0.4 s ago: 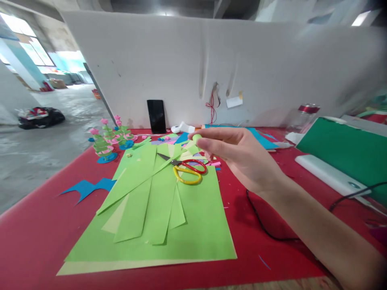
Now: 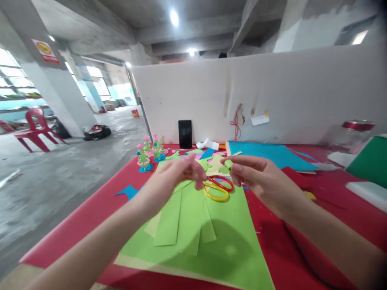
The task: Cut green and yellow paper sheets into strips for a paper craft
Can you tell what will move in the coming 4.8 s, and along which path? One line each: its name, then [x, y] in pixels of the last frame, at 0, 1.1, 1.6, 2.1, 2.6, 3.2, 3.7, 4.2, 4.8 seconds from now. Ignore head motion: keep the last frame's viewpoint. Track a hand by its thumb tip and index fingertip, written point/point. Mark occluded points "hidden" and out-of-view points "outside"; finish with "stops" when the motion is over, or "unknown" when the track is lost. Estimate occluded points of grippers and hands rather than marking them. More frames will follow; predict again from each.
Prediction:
curled green paper strip: [228, 164] hidden [219, 178] [213, 171] [214, 166] [211, 157] [250, 161] [218, 177] [225, 166]
left hand: [194, 156]/[208, 179] [206, 172]/[206, 174] [221, 188]/[217, 174] [215, 173]/[210, 172] [215, 173]/[210, 166] [195, 155]/[193, 149] [180, 155]/[172, 149] [216, 180]/[221, 170] [211, 179]/[204, 176]
right hand: [231, 166]/[224, 162] [218, 175]/[215, 170] [226, 166]/[225, 166] [232, 159]/[226, 161] [227, 179]/[224, 174] [239, 165]/[239, 162] [253, 149]/[250, 149] [225, 173]/[223, 173] [249, 147]/[248, 148]

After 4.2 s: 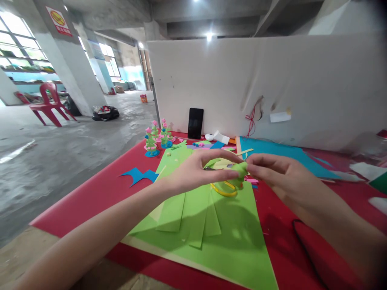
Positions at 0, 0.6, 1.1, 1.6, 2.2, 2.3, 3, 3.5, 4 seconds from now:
curled green paper strip: [238, 171] [246, 160] [260, 145] [273, 153] [241, 181] [243, 185] [239, 185] [249, 181] [256, 186]
left hand: [238, 173]/[243, 163] [229, 172]/[221, 168] [207, 154]/[199, 162] [190, 139]/[193, 138] [236, 163]/[247, 163] [241, 169]/[249, 167] [243, 176]/[243, 169] [235, 159]/[247, 162] [244, 176]/[251, 172]
right hand: [248, 167]/[244, 167] [278, 141]/[277, 143] [314, 126]/[316, 129] [286, 140]/[281, 141] [250, 168]/[252, 179] [246, 171]/[250, 180] [251, 162]/[248, 176] [260, 164]/[256, 167] [269, 160]/[267, 160]

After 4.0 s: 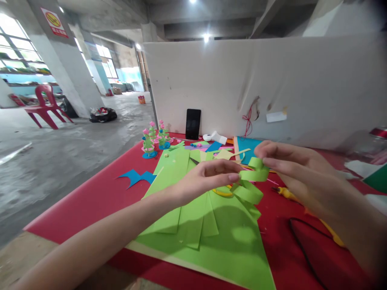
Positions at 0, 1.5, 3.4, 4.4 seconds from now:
curled green paper strip: [251, 185] [238, 183] [312, 198] [240, 189]
left hand: [239, 176]/[246, 172] [240, 176]/[236, 185] [199, 152]/[201, 166] [235, 172]/[246, 168]
right hand: [263, 160]/[261, 160] [251, 166]/[251, 172] [336, 119]/[322, 132] [247, 174]/[248, 178]

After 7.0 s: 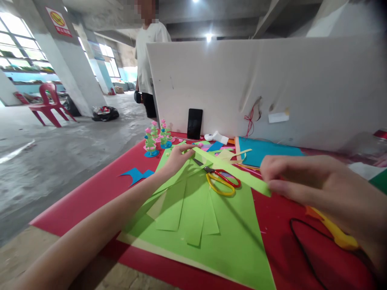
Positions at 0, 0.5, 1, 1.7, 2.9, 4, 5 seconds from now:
curled green paper strip: [233, 170] [285, 145] [276, 157] [253, 189] [234, 160] [185, 135] [168, 153]
left hand: [195, 150]/[199, 148] [193, 150]/[195, 150] [202, 154]/[209, 153] [233, 163]/[257, 174] [192, 250]/[203, 253] [194, 248]/[187, 249] [193, 249]/[187, 249]

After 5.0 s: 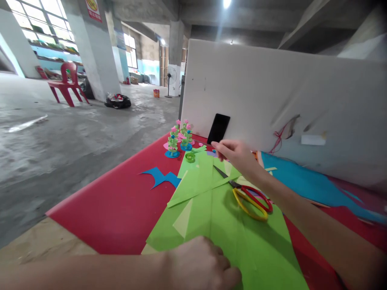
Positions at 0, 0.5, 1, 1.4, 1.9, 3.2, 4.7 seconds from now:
scissors with red and yellow handles: [244, 194] [244, 194] [244, 194] [243, 194] [259, 196] [245, 211] [255, 205]
long flat green paper strip: [204, 188] [204, 188] [204, 188] [204, 188] [226, 180] hidden hidden
left hand: [233, 286]/[223, 283] [226, 280]/[227, 286] [226, 279]/[223, 287] [209, 214]/[218, 207] [207, 213]/[214, 202] [213, 224]/[223, 214] unknown

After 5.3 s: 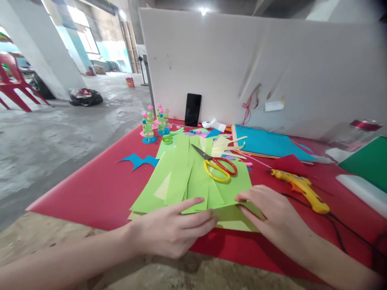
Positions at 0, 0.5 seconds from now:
pale yellow paper sheet: [224, 224] [214, 215]
left hand: [198, 233]/[212, 229] [200, 220]/[197, 220]
right hand: [242, 205]/[236, 205] [254, 212]/[239, 209]

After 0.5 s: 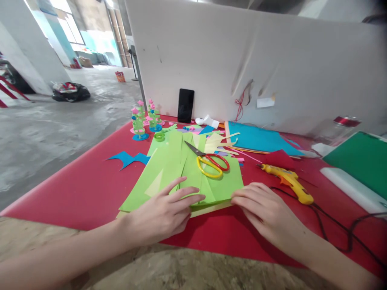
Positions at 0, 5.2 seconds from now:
large green paper sheet: [184, 172] [180, 189]
blue-topped stack of colored paper: [257, 139] [267, 136]
right hand: [245, 205]/[231, 204] [242, 136]/[242, 133]

